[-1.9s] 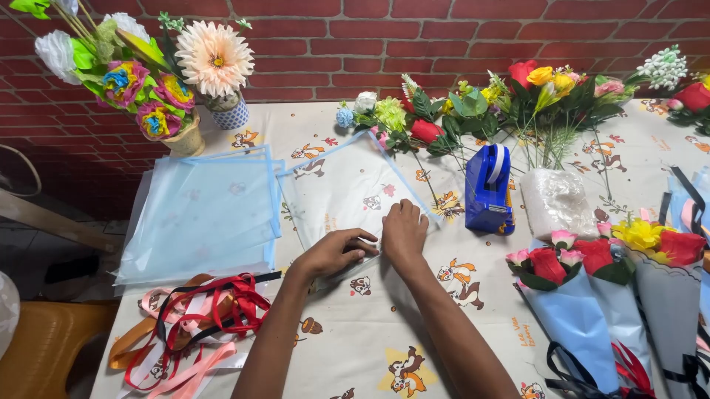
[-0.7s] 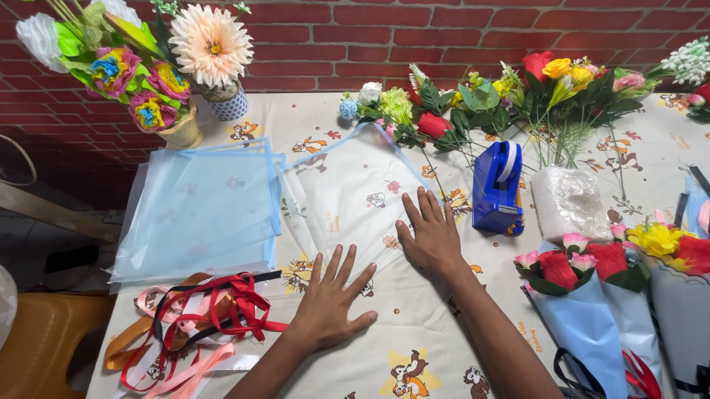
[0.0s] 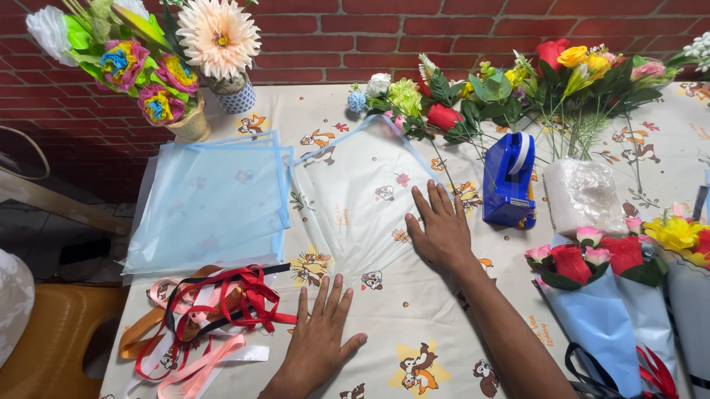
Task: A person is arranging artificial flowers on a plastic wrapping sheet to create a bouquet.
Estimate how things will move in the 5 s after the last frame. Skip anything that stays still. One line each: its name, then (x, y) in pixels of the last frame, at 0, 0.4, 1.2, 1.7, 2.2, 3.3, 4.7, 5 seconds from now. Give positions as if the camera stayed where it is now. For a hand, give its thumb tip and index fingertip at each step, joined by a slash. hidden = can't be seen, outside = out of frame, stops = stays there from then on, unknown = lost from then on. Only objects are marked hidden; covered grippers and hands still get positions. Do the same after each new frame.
left hand: (366, 334)/(350, 288) (359, 327)/(347, 294) (350, 320)/(339, 306) (348, 290)/(341, 293) (345, 295)/(340, 298) (372, 244)/(372, 226) (367, 196)/(371, 183) (383, 196)/(382, 186)

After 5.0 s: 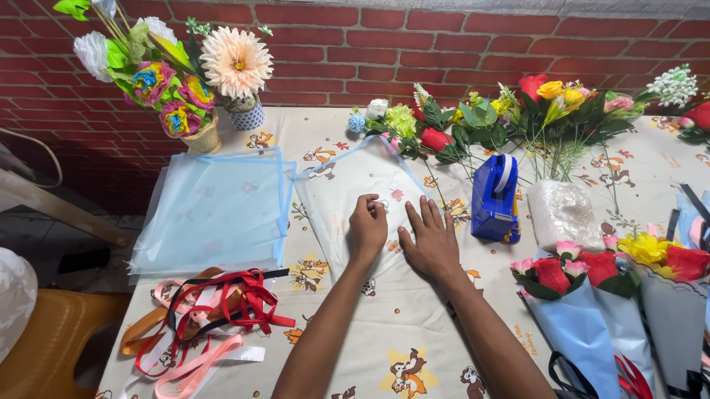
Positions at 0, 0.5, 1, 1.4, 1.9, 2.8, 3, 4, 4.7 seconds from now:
left hand: (378, 207)/(378, 199) (376, 205)/(380, 200) (363, 223)/(369, 219) (356, 220)/(363, 241) (372, 234)/(364, 246) stops

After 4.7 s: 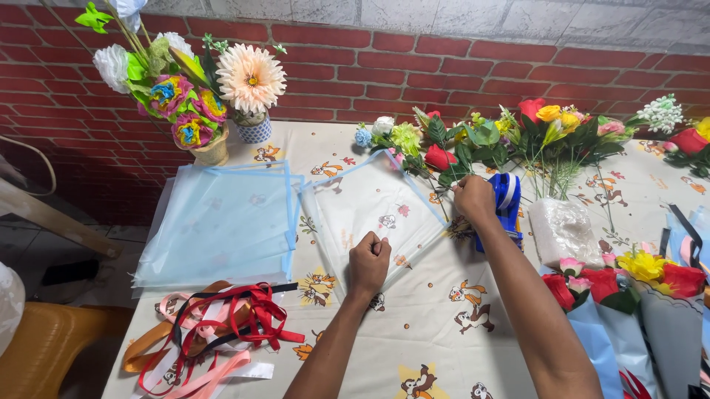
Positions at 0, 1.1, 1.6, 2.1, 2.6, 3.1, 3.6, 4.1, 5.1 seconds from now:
red rose stem with white fern: (434, 131) (383, 133) (377, 173) (372, 180) (399, 173) (411, 190) (352, 148) (376, 152) (391, 151)
pink rosebud sprig: (406, 161) (406, 161) (406, 161) (406, 161) (406, 161) (406, 161) (406, 161) (420, 155) (459, 137)
left hand: (383, 243)/(377, 255) (386, 234)/(393, 234) (395, 238)/(402, 236) (384, 212)/(391, 216) (420, 207)/(416, 220) (423, 226)/(424, 219) (359, 196)/(361, 198) (359, 191)/(365, 192) (375, 193)/(380, 194)
right hand: (454, 189)/(458, 187) (415, 236)/(406, 229) (400, 264)/(390, 262) (391, 276)/(385, 278) (386, 283)/(383, 279) (385, 286)/(380, 286) (408, 257)/(402, 253) (449, 202)/(448, 183) (468, 207)/(473, 192)

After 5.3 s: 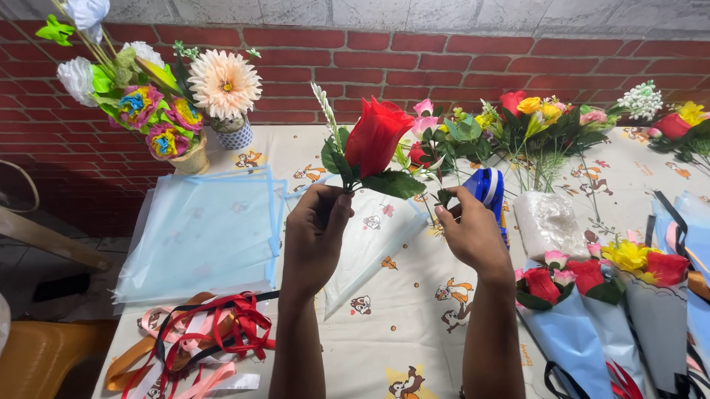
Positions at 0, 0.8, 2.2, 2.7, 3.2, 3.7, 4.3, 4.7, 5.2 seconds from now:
red rose stem with white fern: (366, 157) (364, 144) (361, 165) (367, 169) (338, 166) (322, 166) (324, 161) (346, 135) (330, 142)
pink rosebud sprig: (427, 133) (449, 132) (406, 141) (395, 132) (374, 129) (357, 134) (359, 128) (391, 105) (375, 115)
left hand: (345, 200)/(352, 200) (356, 194)/(362, 190) (398, 211)/(396, 203) (406, 208)/(396, 205) (387, 202)/(378, 192) (381, 205)/(374, 199) (379, 205)/(377, 200) (399, 218)/(395, 208) (388, 219)/(384, 214)
right hand: (440, 208)/(443, 195) (425, 226)/(418, 215) (398, 238)/(411, 216) (395, 240)/(409, 217) (392, 242)/(405, 230) (392, 248)/(389, 259) (395, 249)/(387, 257) (401, 236)/(392, 244) (396, 244)/(387, 247)

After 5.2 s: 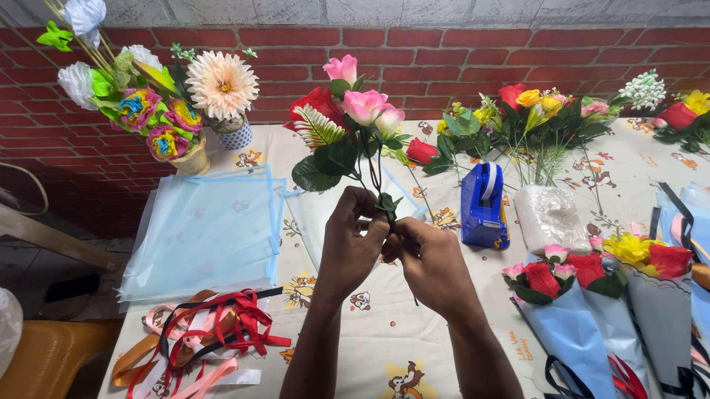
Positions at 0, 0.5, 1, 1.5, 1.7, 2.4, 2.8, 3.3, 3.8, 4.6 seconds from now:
red rose stem with white fern: (323, 139) (322, 146) (336, 138) (351, 139) (344, 135) (362, 142) (358, 135) (391, 134) (393, 129) (366, 130)
pink rosebud sprig: (365, 110) (381, 104) (380, 115) (405, 117) (395, 113) (403, 101) (401, 97) (373, 66) (374, 64) (344, 63)
left hand: (382, 214)/(378, 209) (390, 213)/(386, 203) (388, 212)/(391, 200) (399, 217)/(398, 203) (398, 215)/(392, 198) (404, 228)/(407, 224) (410, 224)/(412, 218) (406, 229)/(404, 221) (406, 215)/(398, 214) (396, 217)/(394, 209)
right hand: (391, 239)/(382, 241) (399, 239)/(386, 241) (397, 234)/(384, 238) (407, 241)/(390, 243) (403, 241)/(388, 248) (399, 241)/(389, 252) (396, 233)/(391, 251) (394, 239)/(389, 262) (396, 233)/(386, 252) (385, 232)/(375, 237)

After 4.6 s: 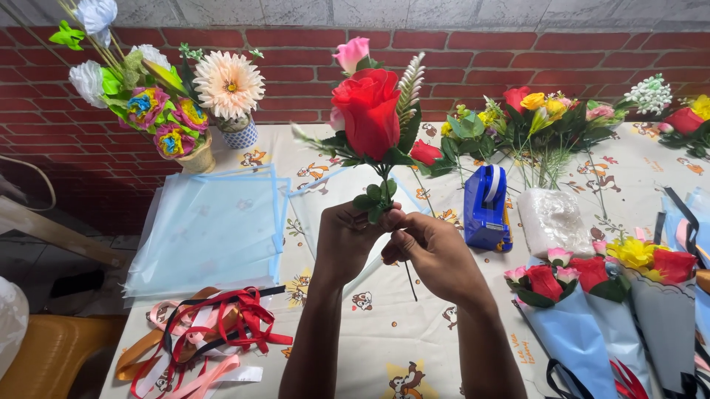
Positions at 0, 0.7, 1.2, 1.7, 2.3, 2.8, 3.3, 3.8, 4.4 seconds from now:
red rose stem with white fern: (372, 131) (297, 132) (334, 126) (350, 126) (374, 118) (399, 101) (418, 110) (424, 112) (419, 109)
pink rosebud sprig: (351, 64) (280, 54) (312, 58) (321, 67) (335, 85) (368, 90) (382, 92) (384, 96) (384, 98)
light blue flower stem: hidden hidden hidden hidden (519, 89) (421, 131) (452, 127) (455, 135) (452, 122)
left hand: (399, 217)/(398, 210) (350, 202)/(346, 200) (352, 203)/(350, 200) (358, 205)/(354, 203) (371, 203)/(371, 203) (390, 211)/(391, 209) (393, 214)/(399, 206) (391, 218)/(399, 211) (406, 223)/(410, 220)
right hand: (389, 232)/(378, 237) (408, 180)/(409, 181) (396, 167)/(395, 155) (409, 157)/(408, 150) (458, 192)/(457, 174) (399, 223)/(404, 210) (414, 205)/(419, 192) (413, 203)/(417, 187) (421, 200)/(423, 187)

